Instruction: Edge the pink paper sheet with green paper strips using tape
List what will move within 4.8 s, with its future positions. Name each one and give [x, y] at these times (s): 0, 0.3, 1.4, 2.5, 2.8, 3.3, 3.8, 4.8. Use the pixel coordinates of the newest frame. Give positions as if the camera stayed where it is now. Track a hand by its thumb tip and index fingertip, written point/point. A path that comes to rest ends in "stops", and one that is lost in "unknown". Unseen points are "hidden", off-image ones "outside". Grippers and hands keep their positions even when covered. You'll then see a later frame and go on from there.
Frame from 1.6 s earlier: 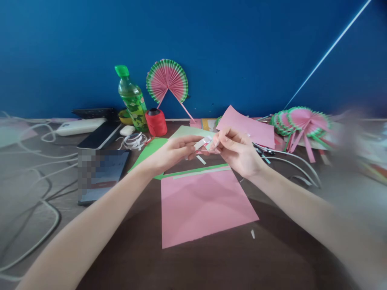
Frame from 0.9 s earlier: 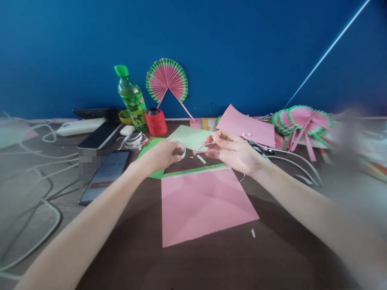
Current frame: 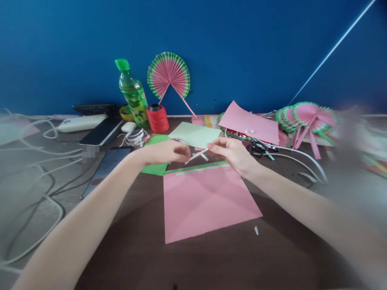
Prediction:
white strip of tape: [197, 155] [193, 165] [191, 169] stops
left hand: [189, 159]/[187, 164] [184, 167]/[184, 171] [178, 171]/[180, 174] [179, 169]/[180, 174] [180, 168]/[180, 174] [178, 168]/[179, 172] [182, 173]/[176, 170] [180, 175]/[176, 171]
right hand: [206, 147]/[207, 150] [201, 158]/[208, 161] [201, 169]/[207, 171] [204, 170]/[207, 171] stops

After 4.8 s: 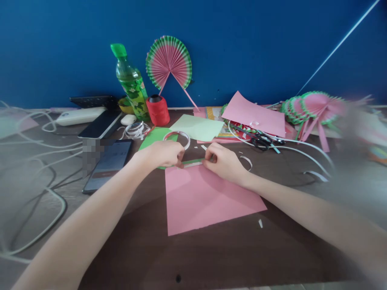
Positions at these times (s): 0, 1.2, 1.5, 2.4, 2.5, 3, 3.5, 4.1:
pale green paper strip: [195, 164] [195, 164] [195, 164] [201, 163] [200, 163] [203, 152] [202, 141] [205, 143]
white strip of tape: [193, 164] [193, 165] [193, 165] [200, 164] [198, 164] [202, 152] [198, 139] [202, 140]
left hand: [182, 168]/[177, 164] [181, 168]/[177, 164] [181, 169]/[176, 164] [194, 165]/[195, 165] [192, 167]/[195, 167] [201, 153]/[202, 153] [191, 133]/[191, 127] [203, 146]/[202, 147]
right hand: [208, 162]/[210, 163] [208, 162]/[211, 163] [209, 162]/[211, 162] [214, 157]/[207, 158] [214, 156]/[206, 157] [207, 154]/[209, 157] [208, 146]/[206, 150] [209, 149]/[206, 154]

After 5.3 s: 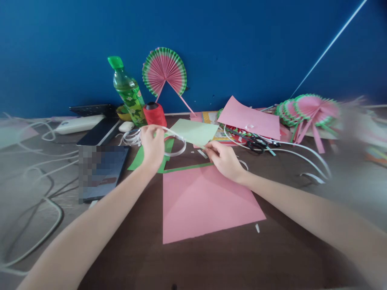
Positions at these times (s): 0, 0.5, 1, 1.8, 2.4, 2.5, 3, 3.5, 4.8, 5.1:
right hand: [206, 150]/[205, 154] [206, 150]/[204, 154] [202, 154]/[200, 154] [210, 145]/[209, 148] [205, 154]/[199, 155] [205, 153]/[199, 153] [203, 152]/[198, 150] [202, 153]/[198, 154] [202, 156]/[198, 157] [202, 157]/[197, 158]

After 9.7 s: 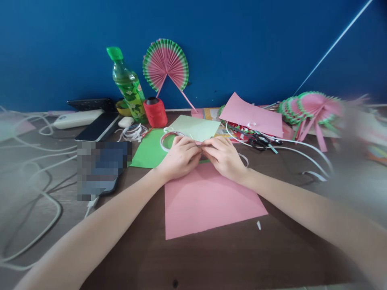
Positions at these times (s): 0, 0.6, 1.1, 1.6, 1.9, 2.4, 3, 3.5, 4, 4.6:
pale green paper strip: [200, 146] [200, 146] [199, 145] [200, 145] [200, 145] [201, 141] [201, 140] [203, 142] [211, 139] [206, 152]
left hand: [200, 154]/[200, 156] [198, 152]/[200, 156] [199, 152]/[200, 156] [199, 152]/[201, 154] [198, 151]/[201, 154] [187, 142]/[193, 148] [186, 141]/[192, 148] [191, 146]/[198, 151] [200, 145]/[199, 150] [187, 154]/[190, 156]
right hand: [203, 152]/[198, 151] [203, 152]/[197, 151] [203, 152]/[199, 152] [205, 151]/[198, 153] [207, 148]/[200, 151] [219, 135]/[214, 138] [217, 135]/[211, 135] [216, 124]/[211, 129] [222, 129]/[223, 127] [228, 142]/[225, 138]

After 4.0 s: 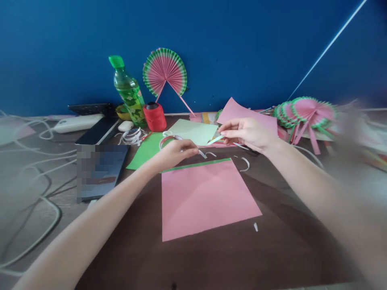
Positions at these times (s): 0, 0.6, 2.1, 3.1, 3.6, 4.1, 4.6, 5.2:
pale green paper strip: [209, 143] [205, 155] [193, 134] [201, 150] [200, 153] [203, 156] [210, 162] [205, 167]
left hand: [199, 149]/[197, 153] [187, 158]/[189, 159] [178, 132]/[179, 134] [179, 130]/[183, 131] [179, 131]/[182, 134] [177, 131]/[183, 130] [181, 151]/[186, 150] [183, 167]/[185, 167]
right hand: [219, 134]/[220, 132] [225, 146]/[223, 143] [213, 144]/[214, 144] [209, 163]/[205, 164] [211, 170]/[215, 171] [216, 169]/[219, 171] [223, 169]/[222, 171] [219, 168]/[216, 168]

